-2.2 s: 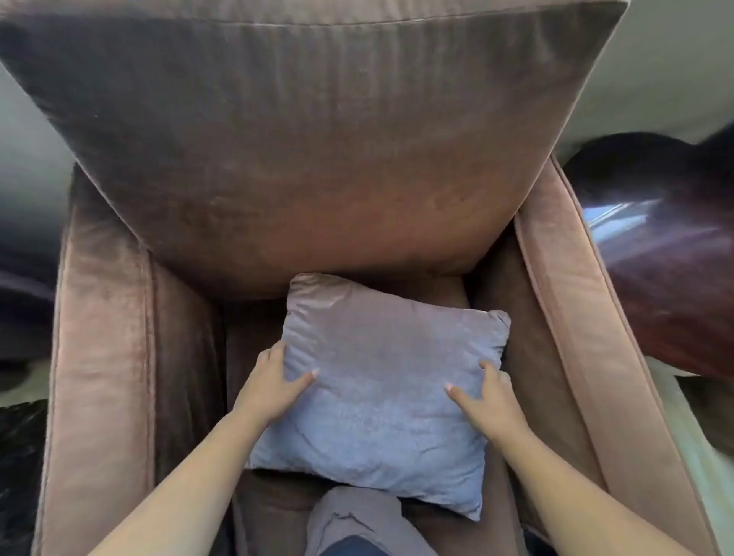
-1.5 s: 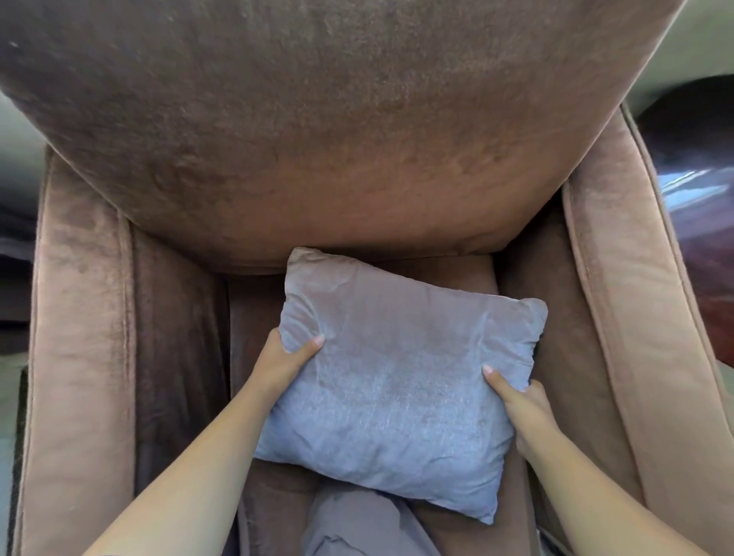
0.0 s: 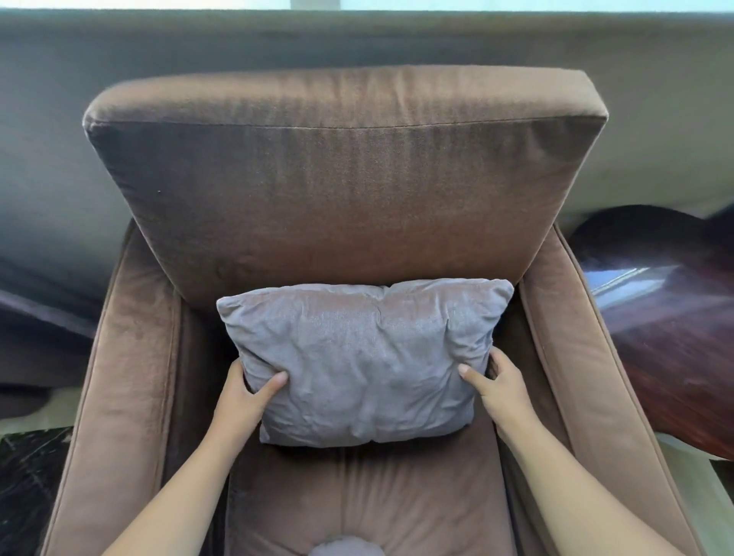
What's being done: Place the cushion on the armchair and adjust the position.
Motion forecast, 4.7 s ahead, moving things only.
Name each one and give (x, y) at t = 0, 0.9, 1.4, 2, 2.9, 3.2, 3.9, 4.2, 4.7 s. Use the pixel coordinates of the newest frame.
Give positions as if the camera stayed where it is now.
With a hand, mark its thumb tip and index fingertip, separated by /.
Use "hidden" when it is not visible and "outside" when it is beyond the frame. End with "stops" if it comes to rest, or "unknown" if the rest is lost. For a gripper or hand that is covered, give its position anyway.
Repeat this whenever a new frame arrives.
gray square cushion: (367, 361) (362, 363) (359, 367) (358, 367) (358, 363) (339, 360) (332, 356) (332, 356) (338, 357)
left hand: (292, 372)/(268, 350) (312, 311)/(297, 284) (325, 346)/(299, 306) (324, 331)/(306, 301) (292, 292)/(292, 298) (245, 335)/(211, 324) (311, 419)/(281, 422) (307, 437)/(273, 428) (309, 442)/(277, 427)
right hand: (459, 366)/(467, 345) (408, 315)/(416, 273) (404, 349)/(405, 287) (423, 330)/(434, 297) (445, 297)/(444, 297) (301, 322)/(315, 282) (276, 300)/(288, 293) (279, 298)/(288, 291) (281, 296)/(289, 289)

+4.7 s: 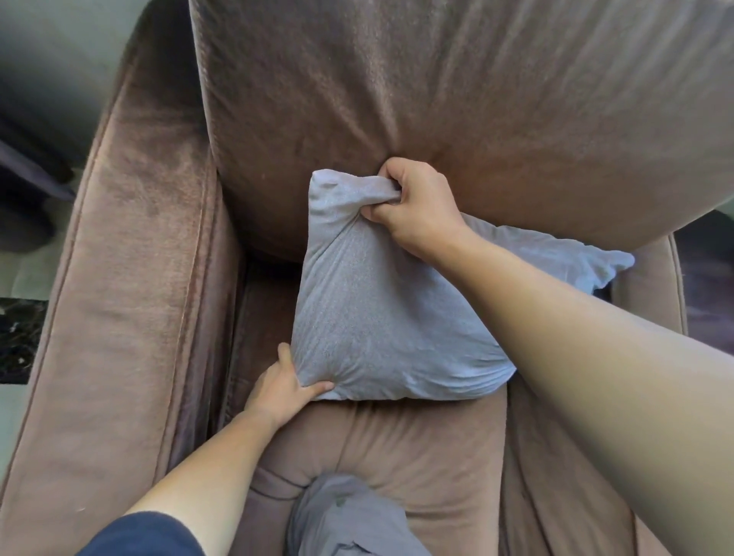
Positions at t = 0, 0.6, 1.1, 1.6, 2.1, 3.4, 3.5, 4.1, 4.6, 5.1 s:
gray square cushion: (419, 304) (461, 314) (497, 327) (455, 308) (452, 304) (415, 313) (415, 313) (415, 313) (409, 318) (434, 342)
left hand: (334, 382)/(294, 359) (361, 399)/(332, 378) (609, 318)/(606, 229) (581, 307)/(580, 249) (587, 296)/(596, 240) (514, 316)/(541, 300) (487, 344)/(522, 329) (364, 265)/(397, 224) (296, 214)/(283, 194) (263, 235)/(274, 243)
right hand: (367, 207)/(379, 201) (519, 214)/(519, 192) (538, 348)/(549, 339) (495, 348)/(503, 329) (490, 359)/(493, 355) (429, 404)/(482, 395) (425, 395)/(485, 384) (523, 377)/(522, 376) (594, 265)/(588, 258) (682, 325)/(679, 331)

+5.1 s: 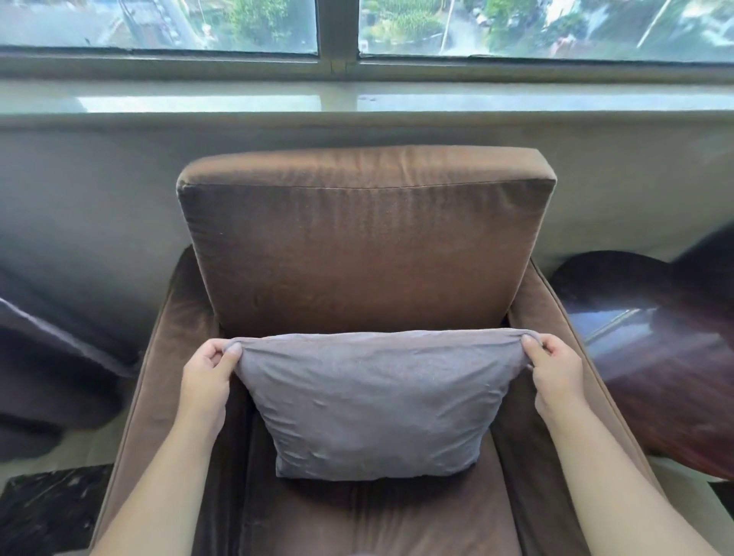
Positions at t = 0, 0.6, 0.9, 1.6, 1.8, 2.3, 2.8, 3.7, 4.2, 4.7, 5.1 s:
gray square cushion: (378, 401) (382, 429) (377, 407) (380, 383) (383, 367) (377, 392) (376, 380) (372, 394) (352, 385) (354, 386) (357, 379)
left hand: (237, 348)/(241, 350) (204, 337)/(212, 351) (191, 335)/(199, 348) (208, 352)/(213, 356) (211, 330)/(221, 320) (197, 349)/(199, 352) (219, 354)/(222, 358) (252, 322)/(252, 324) (261, 405)/(259, 401) (280, 492)/(280, 484) (282, 515)/(281, 514)
right hand: (524, 340)/(518, 344) (560, 320)/(548, 337) (564, 323)/(552, 341) (555, 328)/(541, 331) (561, 301)/(551, 286) (562, 320)/(554, 322) (545, 336)/(539, 344) (500, 315)/(499, 321) (371, 321)/(366, 309) (260, 320)/(270, 313) (263, 305)/(268, 305)

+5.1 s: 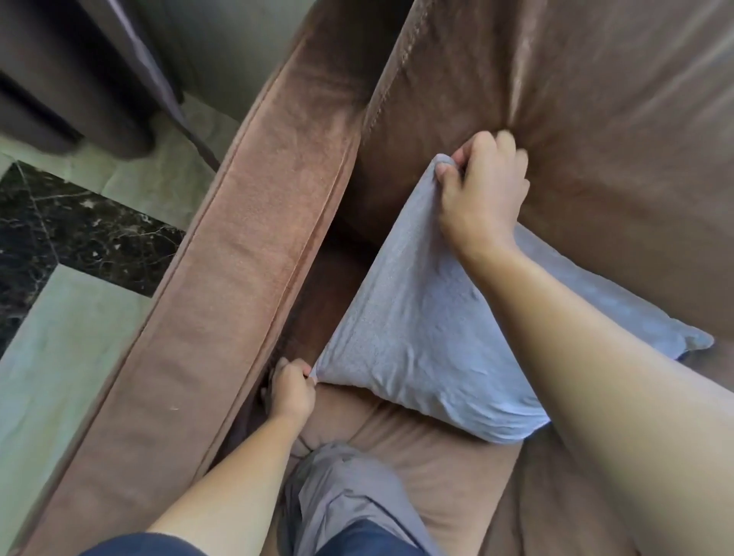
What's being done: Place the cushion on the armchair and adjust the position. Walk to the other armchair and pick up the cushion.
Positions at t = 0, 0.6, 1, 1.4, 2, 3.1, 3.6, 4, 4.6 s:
gray square cushion: (476, 315) (474, 322) (466, 330) (466, 330) (448, 320) (463, 333) stops
left hand: (309, 380)/(311, 381) (309, 382)/(304, 382) (401, 401)/(385, 399) (677, 379)/(661, 361) (689, 344)/(674, 338) (507, 381)/(556, 334) (453, 333)/(489, 262) (505, 476)/(513, 422) outside
right hand: (448, 157)/(458, 162) (439, 167)/(450, 168) (607, 273)/(610, 260) (547, 462)/(554, 461) (504, 435)/(511, 443) (560, 393)/(602, 370) (540, 375)/(609, 323) (570, 544)/(624, 486) outside

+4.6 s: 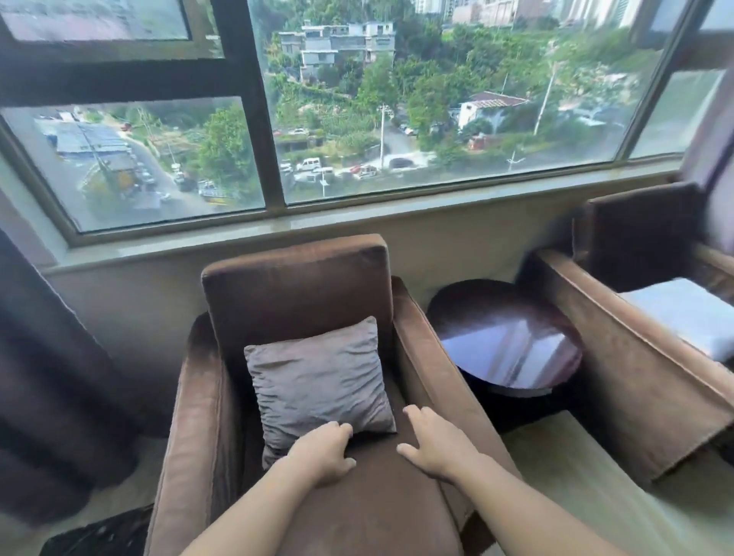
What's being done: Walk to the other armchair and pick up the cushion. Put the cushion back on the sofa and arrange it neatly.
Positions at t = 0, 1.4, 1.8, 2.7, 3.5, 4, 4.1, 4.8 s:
shiny silver-gray square cushion: (690, 315) (690, 315) (690, 315) (690, 315) (705, 320) (725, 306) (731, 295) (699, 256)
left hand: (354, 457)/(347, 435) outside outside outside (694, 317)/(662, 326) (708, 300)/(687, 302) (719, 292)/(695, 292) (697, 265)/(665, 267)
right hand: (397, 444)/(407, 419) outside outside outside (722, 303)/(718, 309) outside/(729, 299) outside outside/(713, 251)

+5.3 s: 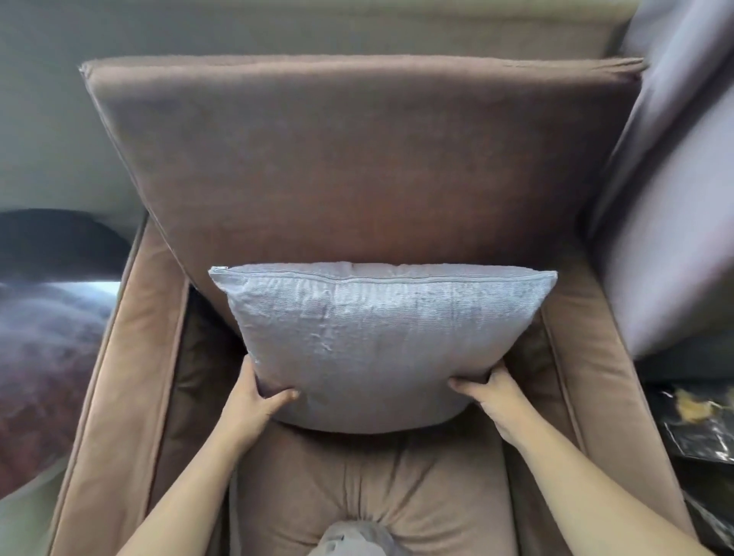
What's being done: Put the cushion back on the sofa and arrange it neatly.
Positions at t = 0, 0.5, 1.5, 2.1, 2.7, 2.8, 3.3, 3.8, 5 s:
shiny silver-gray square cushion: (378, 346) (368, 350) (367, 364) (364, 362) (366, 360) (365, 359) (365, 361) (359, 355) (375, 340)
left hand: (301, 396)/(278, 348) (289, 407)/(271, 402) (331, 348)/(290, 302) (366, 325)/(356, 267) (307, 332)/(294, 276) (333, 335)/(325, 268) (290, 311)/(287, 251) (256, 331)/(225, 314) (299, 392)/(262, 379)
right hand: (442, 384)/(468, 345) (496, 331)/(541, 288) (418, 352)/(425, 287) (364, 331)/(368, 270) (452, 334)/(465, 289) (432, 328)/(437, 262) (357, 341)/(359, 270) (230, 327)/(242, 264) (255, 285)/(277, 281)

